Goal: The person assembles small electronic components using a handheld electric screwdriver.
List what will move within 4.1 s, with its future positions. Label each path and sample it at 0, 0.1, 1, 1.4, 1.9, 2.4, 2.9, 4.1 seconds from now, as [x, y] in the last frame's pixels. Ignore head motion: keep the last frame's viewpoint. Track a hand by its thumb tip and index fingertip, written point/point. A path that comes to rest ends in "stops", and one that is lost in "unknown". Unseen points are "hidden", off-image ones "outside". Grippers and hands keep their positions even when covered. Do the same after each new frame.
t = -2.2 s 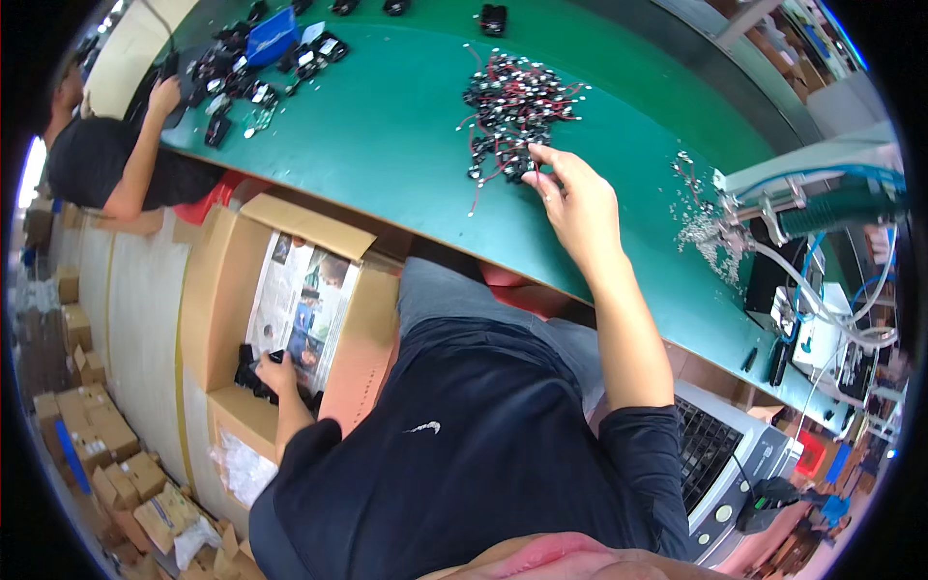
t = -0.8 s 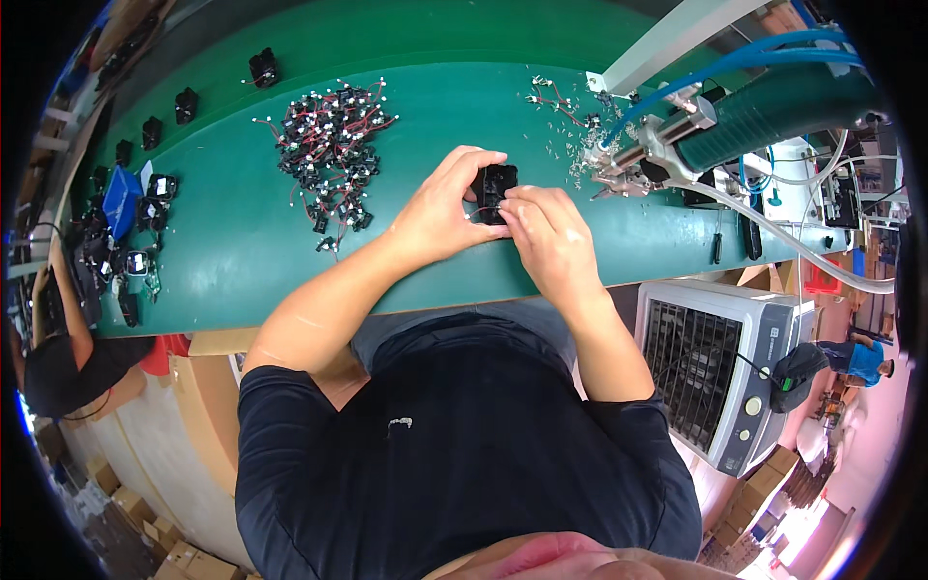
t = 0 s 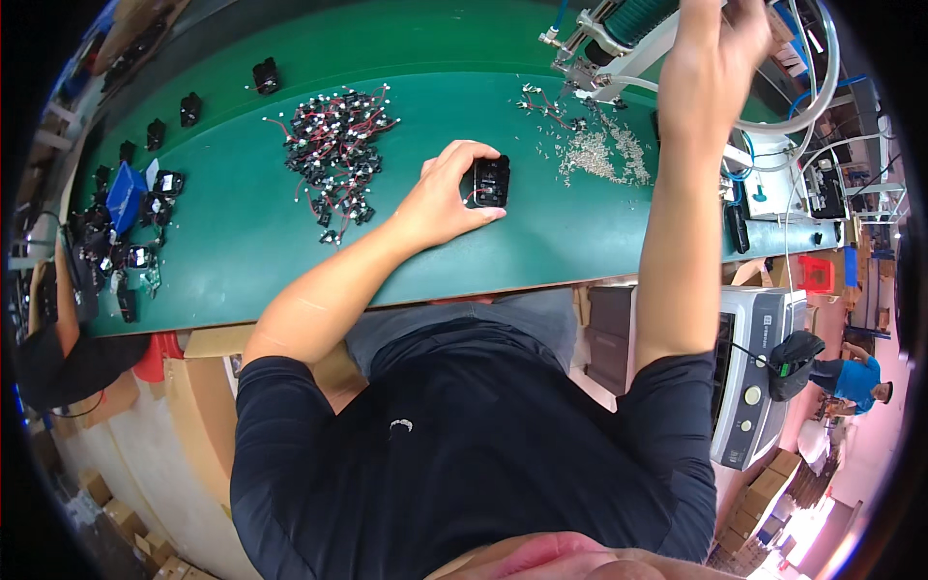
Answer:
green electric screwdriver: [635, 20] [655, 28] [654, 106] [644, 101] [688, 78] [695, 85] [654, 98] [653, 99]
left hand: [495, 216]/[494, 157] [506, 217]/[506, 168] [501, 223]/[486, 196] [503, 221]/[484, 195] [501, 218]/[495, 171] [500, 221]/[488, 191] stops
right hand: outside outside [750, 176]/[605, 59] [740, 162]/[595, 63] [802, 145]/[648, 10] [823, 178]/[680, 16] [749, 172]/[602, 56] [744, 156]/[596, 56]

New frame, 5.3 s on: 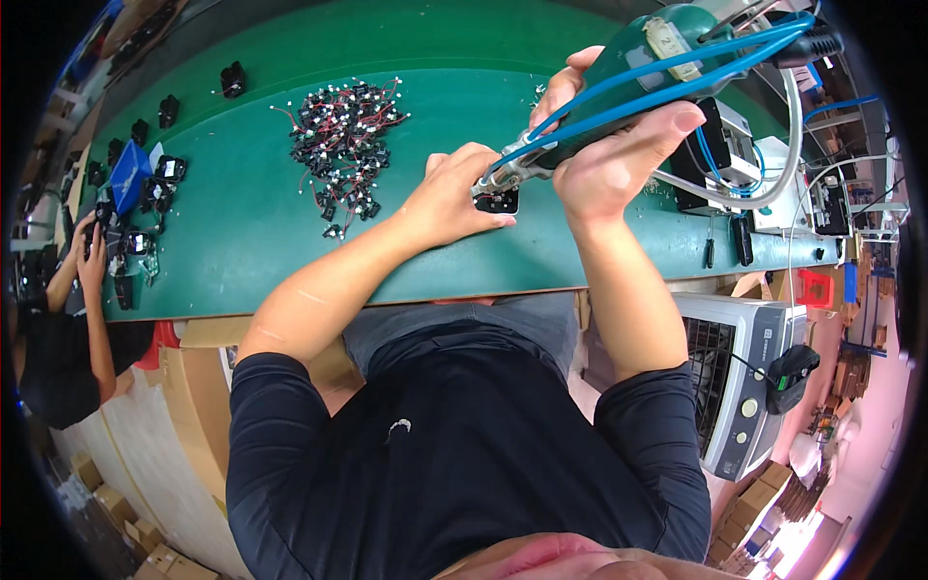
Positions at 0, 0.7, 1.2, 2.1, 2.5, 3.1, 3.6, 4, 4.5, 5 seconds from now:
green electric screwdriver: [624, 87] [706, 94] [714, 35] [714, 35] [714, 35] [714, 35] [714, 35] [714, 35] [714, 35] [655, 28]
black plastic housing: [497, 191] [325, 34] [259, 78] stops
black plastic housing: hidden hidden hidden [270, 470] [246, 450] [437, 131] [488, 186] [491, 194] [495, 196] [492, 183]
small component with red wires: hidden hidden hidden [501, 206] [483, 227] [504, 217] [497, 199] [494, 209] [492, 203] [490, 189]
left hand: [506, 224]/[507, 162] [327, 59]/[323, 16] [201, 225]/[192, 206] [282, 471]/[263, 483] [254, 447]/[239, 447] [455, 170]/[421, 82] [494, 217]/[511, 143] [493, 226]/[505, 160] [489, 225]/[507, 166] [491, 219]/[490, 166]
right hand: [719, 141]/[570, 54] [763, 102]/[706, 42] [357, 230]/[337, 223] [505, 203]/[499, 197] [491, 228]/[485, 218] [507, 226]/[506, 215] [513, 213]/[515, 206] [502, 218]/[502, 208] [502, 213]/[502, 202] unknown

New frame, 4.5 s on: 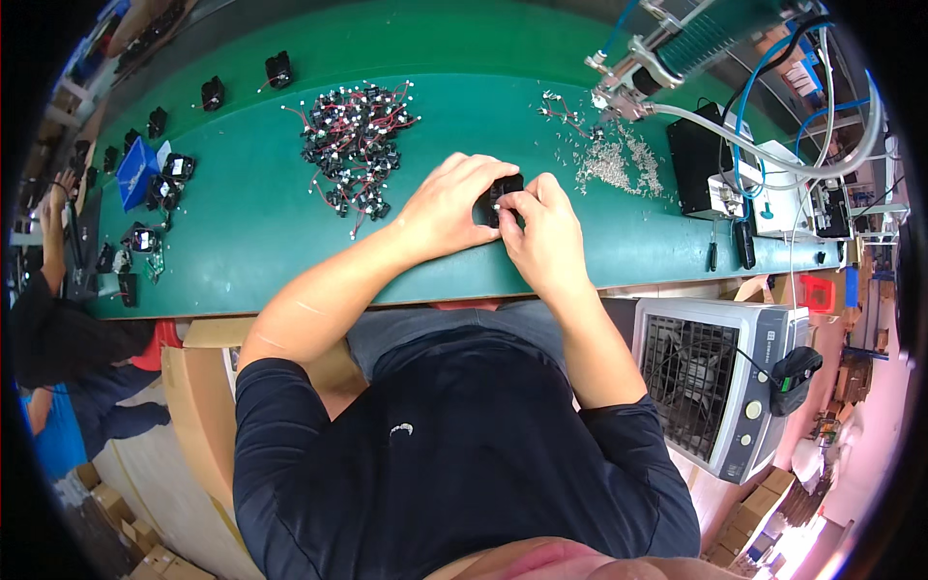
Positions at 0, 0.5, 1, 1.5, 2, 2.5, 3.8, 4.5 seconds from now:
green electric screwdriver: [703, 41] [657, 34] [665, 104] [637, 111] [667, 92] [613, 95] [732, 70] [750, 36]
black plastic housing: [502, 199] [500, 188] [493, 190] [494, 190] [498, 195] [494, 199] [454, 121] [280, 70]
left hand: [495, 228]/[514, 169] [498, 222]/[497, 169] [500, 225]/[492, 194] [501, 225]/[496, 193] [498, 228]/[497, 178] [499, 231]/[496, 168] [456, 151]/[452, 82] [269, 125]/[258, 94]

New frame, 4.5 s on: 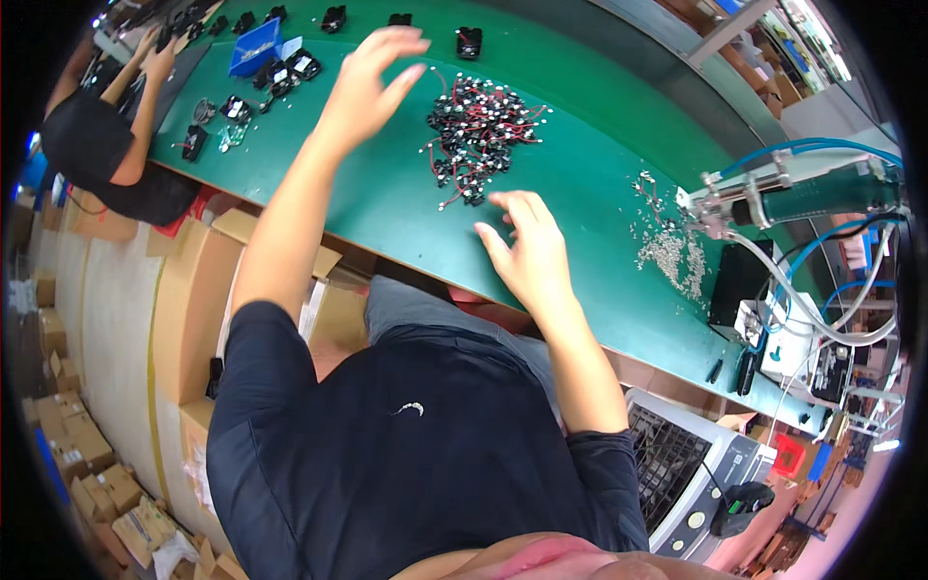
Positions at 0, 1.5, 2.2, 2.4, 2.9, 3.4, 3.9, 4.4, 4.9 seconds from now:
green electric screwdriver: [819, 197] [819, 197] [819, 197] [819, 197] [819, 197] [819, 197] [740, 223] [736, 229] [723, 213]
black plastic housing: hidden [359, 269] [564, 229] [568, 235] [570, 236] [567, 233] [565, 230] stops
small component with red wires: hidden [542, 249] [576, 282] [569, 240] [566, 243] [565, 236] hidden hidden hidden
left hand: [408, 76]/[415, 45] [346, 283]/[341, 253] [537, 262]/[591, 192] [548, 263]/[590, 214] [558, 268]/[589, 214] [556, 267]/[580, 219] [555, 264]/[562, 234] [557, 264]/[559, 235] [556, 258]/[565, 226]
right hand: [483, 233]/[494, 202] [545, 258]/[549, 249] [576, 293]/[582, 286] [567, 255]/[574, 250] [569, 255]/[578, 244] [807, 180]/[824, 187] [800, 280]/[742, 165] [778, 300]/[713, 174] [775, 286]/[707, 167]

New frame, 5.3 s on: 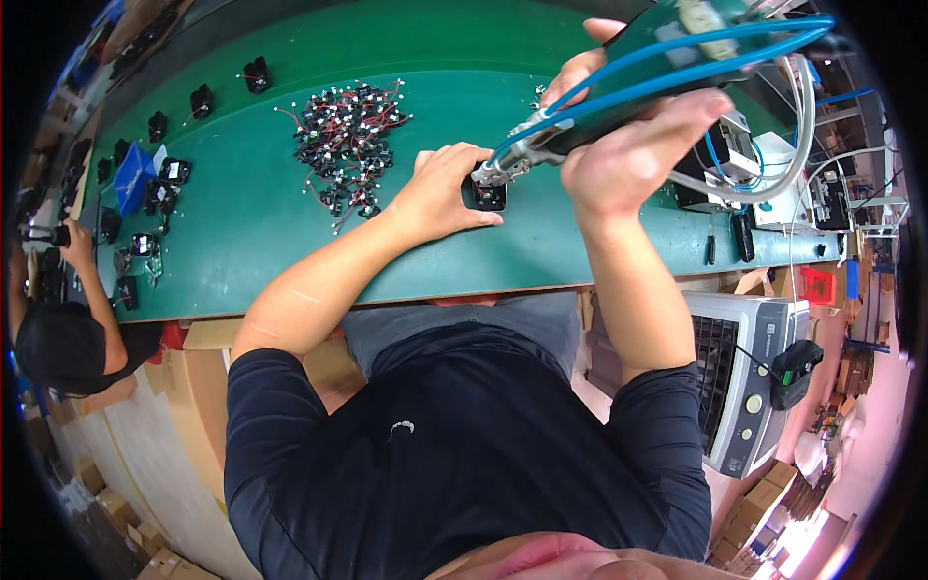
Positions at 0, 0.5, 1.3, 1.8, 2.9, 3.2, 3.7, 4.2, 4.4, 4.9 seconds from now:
green electric screwdriver: [638, 72] [646, 77] [630, 81] [690, 66] [729, 54] [768, 65] [758, 80] [745, 68] [737, 61] [753, 66]
black plastic housing: [486, 188] [487, 186] [481, 187] [476, 185] [518, 189] stops
left hand: [496, 220]/[494, 154] [500, 220]/[498, 156] [504, 222]/[496, 158] [503, 221]/[499, 153] [524, 164]/[529, 156] [573, 155]/[574, 149] [578, 166]/[581, 160] [573, 157]/[583, 153] [568, 166]/[582, 152] [587, 149]/[589, 153]
right hand: [747, 130]/[593, 25] [753, 126]/[602, 23] [721, 121]/[577, 39] [801, 81]/outside [851, 130]/outside [867, 124]/[751, 6] [858, 154]/[755, 38] [849, 136]/[740, 26] [847, 133]/[728, 23] [857, 145]/[748, 29]

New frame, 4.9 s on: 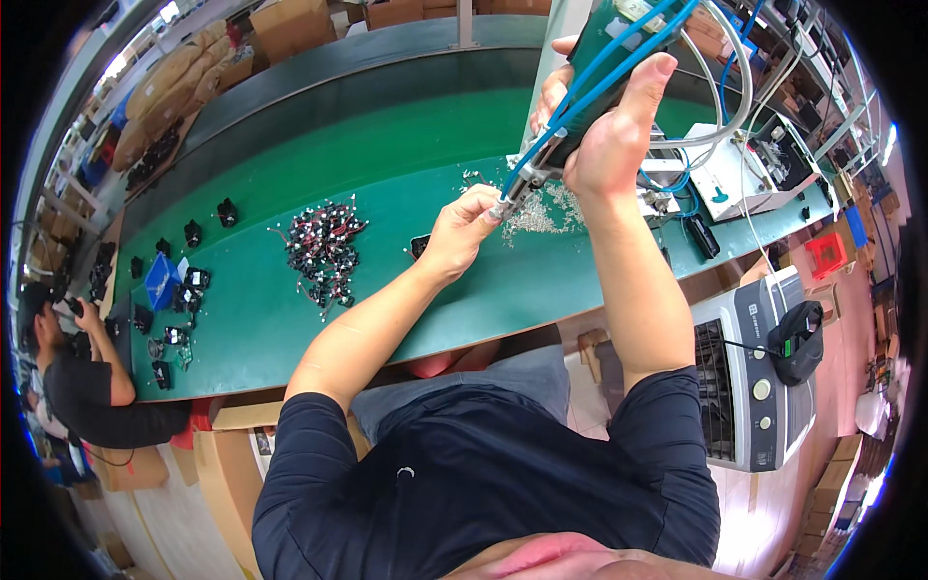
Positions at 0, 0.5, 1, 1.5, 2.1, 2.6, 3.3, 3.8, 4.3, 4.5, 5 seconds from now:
green electric screwdriver: [597, 72] [602, 84] [591, 89] [609, 83] [601, 84] [594, 93] [501, 131] [487, 118] [476, 151] [474, 153] [451, 144]
black plastic housing: [420, 246] [420, 246] [420, 246] [420, 246] [420, 246] [420, 246] [418, 254] [406, 266] [407, 270] stops
left hand: [503, 212]/[508, 214] [504, 219]/[503, 219] [498, 227]/[499, 224] [504, 222]/[505, 218] [495, 216]/[494, 212] [500, 220]/[505, 204] [454, 292]/[428, 224] [464, 296]/[444, 242] stops
right hand: [684, 67]/[550, 48] [691, 84]/[557, 59] [676, 83]/[547, 66] [700, 80]/[563, 48] [693, 82]/[558, 53] [658, 81]/[560, 60] [556, 116]/[475, 141] [562, 51]/[448, 53] [568, 151]/[443, 124] [566, 153]/[438, 126] [513, 117]/[437, 110]

